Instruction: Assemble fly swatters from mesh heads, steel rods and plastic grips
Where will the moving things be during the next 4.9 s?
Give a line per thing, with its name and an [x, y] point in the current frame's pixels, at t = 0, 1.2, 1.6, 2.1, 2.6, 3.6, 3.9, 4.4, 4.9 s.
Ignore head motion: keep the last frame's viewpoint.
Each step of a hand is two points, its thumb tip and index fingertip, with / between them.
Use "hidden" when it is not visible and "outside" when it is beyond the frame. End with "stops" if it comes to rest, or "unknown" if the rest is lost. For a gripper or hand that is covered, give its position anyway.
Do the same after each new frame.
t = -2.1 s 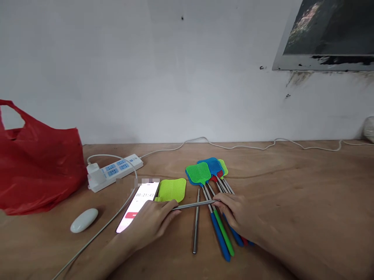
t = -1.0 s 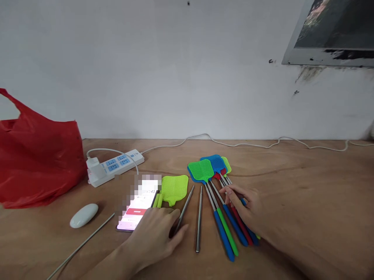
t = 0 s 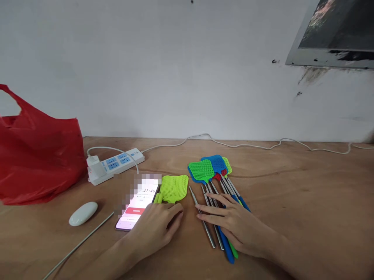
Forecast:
steel rod: [202, 218] [209, 220] [193, 225] stops
green mesh swatter head: [202, 170] [202, 170] [202, 170] [202, 170] [199, 170] [190, 161] [189, 177] [187, 192] [190, 197]
steel rod: [213, 195] [213, 195] [213, 195] [213, 195] [212, 197] [220, 194] [224, 209] [229, 227] [233, 234]
green plastic grip: [232, 246] [232, 246] [232, 246] [232, 246] [230, 240] [251, 236] [261, 255] [267, 264] [264, 268]
left hand: [179, 214]/[180, 221] [180, 216]/[178, 223] [180, 216]/[179, 222] [182, 219]/[181, 225] [184, 220]/[186, 225] [175, 196]/[176, 204] [164, 187]/[165, 193] [167, 188]/[175, 190] [182, 197]/[177, 207]
right hand: [223, 227]/[196, 219] [214, 221]/[203, 222] [220, 213]/[212, 204] [222, 213]/[213, 200] [221, 212]/[215, 201] [222, 202]/[218, 190] [217, 201]/[216, 215] [213, 211]/[213, 226] [211, 216]/[221, 231]

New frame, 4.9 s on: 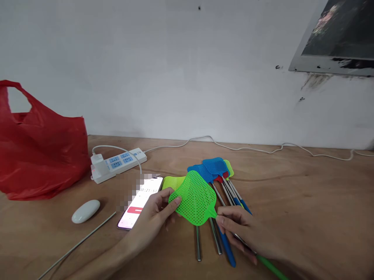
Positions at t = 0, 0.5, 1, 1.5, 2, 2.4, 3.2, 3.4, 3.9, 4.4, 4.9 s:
green mesh swatter head: [193, 198] [185, 185] [175, 184] [182, 188] [177, 188] stops
steel rod: [237, 236] [236, 235] [239, 221] [238, 223] [237, 222] [242, 213] [220, 199] [231, 192] [236, 199] [231, 212] [230, 215]
green plastic grip: [272, 268] [270, 268] [270, 264] [271, 264] [270, 264] [273, 261] [195, 207] [196, 205] [180, 190] [174, 201] [165, 214]
left hand: [186, 197]/[179, 208] [172, 186]/[169, 194] [169, 178]/[167, 180] [180, 201]/[186, 191] [180, 208]/[185, 198] [179, 206]/[183, 197] [186, 211]/[188, 210] [184, 208]/[185, 213] [176, 198]/[176, 176] [175, 193]/[174, 185] [171, 197]/[169, 195]
right hand: [214, 217]/[223, 233] [217, 215]/[223, 237] [224, 199]/[228, 219] [223, 201]/[225, 220] [222, 200]/[224, 219] [229, 191]/[232, 208] [235, 189]/[225, 195] [246, 181]/[239, 189] [248, 179]/[245, 189] [238, 183]/[237, 195] [237, 184]/[236, 198]

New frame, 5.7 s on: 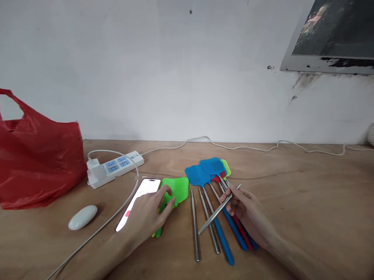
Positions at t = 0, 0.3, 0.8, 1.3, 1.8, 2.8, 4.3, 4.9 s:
steel rod: [220, 209] [212, 205] [199, 207] [199, 215] [199, 227] [202, 233] [203, 240] [203, 246]
left hand: [172, 199]/[169, 200] [185, 216]/[181, 222] [178, 206]/[173, 217] [183, 219]/[180, 227] [180, 231]/[175, 241] [185, 235]/[177, 248] [191, 242]/[183, 253] [188, 246]/[177, 261]
right hand: [231, 186]/[225, 196] [224, 194]/[214, 199] [215, 210]/[211, 210] [213, 214]/[221, 228] [218, 222]/[229, 241] [219, 231]/[232, 249] [219, 245]/[219, 253] [227, 247]/[233, 264]

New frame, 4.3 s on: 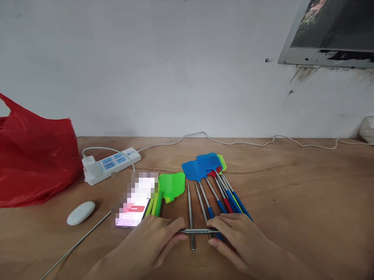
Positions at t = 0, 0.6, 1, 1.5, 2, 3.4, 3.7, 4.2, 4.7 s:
steel rod: [198, 231] [197, 237] [200, 239] [198, 243] [196, 237] [192, 226] [189, 229] [187, 224] [186, 227]
left hand: [186, 234]/[178, 244] [182, 237]/[173, 251] [200, 243]/[195, 254] [194, 244]/[184, 259] [188, 240]/[180, 255] [176, 227]/[168, 239] [166, 233]/[167, 241] [167, 213]/[159, 228] [171, 218]/[168, 231]
right hand: [212, 236]/[212, 242] [219, 237]/[225, 252] [218, 237]/[224, 256] [220, 239]/[226, 260] [218, 236]/[224, 255] [221, 221]/[220, 229] [223, 227]/[225, 235] [225, 227]/[235, 246] [210, 228]/[221, 248]

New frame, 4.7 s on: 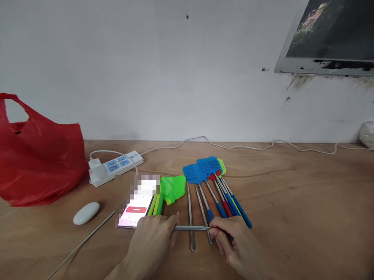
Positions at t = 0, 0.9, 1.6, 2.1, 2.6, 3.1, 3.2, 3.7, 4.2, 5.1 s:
steel rod: [191, 219] [191, 219] [197, 216] [202, 213] [197, 214] stops
steel rod: [186, 228] [175, 210] [193, 218] [198, 215] [194, 216] stops
blue mesh swatter head: [209, 165] [209, 165] [209, 165] [209, 165] [209, 165] [209, 165] [209, 165] [209, 165] [208, 155] [194, 171]
steel rod with blue grip: [236, 199] [236, 199] [236, 199] [236, 199] [236, 199] [236, 199] [236, 199] [236, 199] [233, 194] [235, 219]
left hand: [172, 220]/[169, 233] [170, 216]/[169, 226] [186, 218]/[187, 222] [192, 224]/[200, 209] [193, 227]/[202, 204] [191, 226]/[199, 207] [192, 226]/[199, 208] [190, 225]/[199, 212] [190, 226]/[201, 214] [180, 197]/[183, 198]
right hand: [209, 228]/[220, 249] [218, 190]/[215, 203] [213, 191]/[212, 204] [211, 204]/[211, 211] [210, 211]/[211, 217] [214, 203]/[213, 208] [212, 206]/[213, 210] [226, 192]/[227, 190] [227, 189]/[226, 186] [216, 192]/[213, 194]

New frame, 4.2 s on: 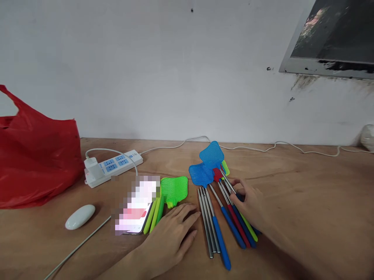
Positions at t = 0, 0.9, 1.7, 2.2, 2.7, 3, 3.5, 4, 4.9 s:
blue mesh swatter head: [212, 156] [197, 172] [193, 199] [180, 182] [176, 189] [175, 199] [184, 213] [182, 211] [173, 190]
steel rod with blue grip: [240, 197] [248, 220] [263, 247] [260, 229] [261, 236] [263, 237] [261, 234] [264, 234] [251, 237]
left hand: [193, 231]/[205, 218] [183, 199]/[186, 201] [189, 197]/[184, 203] [176, 183]/[172, 186] [172, 178]/[168, 176] [167, 177]/[167, 173] [184, 250]/[191, 198] [179, 242]/[188, 200] [174, 204]/[177, 184]
right hand: [232, 191]/[231, 189] [222, 195]/[218, 197] [214, 215]/[216, 230] [225, 197]/[227, 214] [223, 196]/[225, 213] [222, 197]/[224, 215] [221, 198]/[224, 215] stops

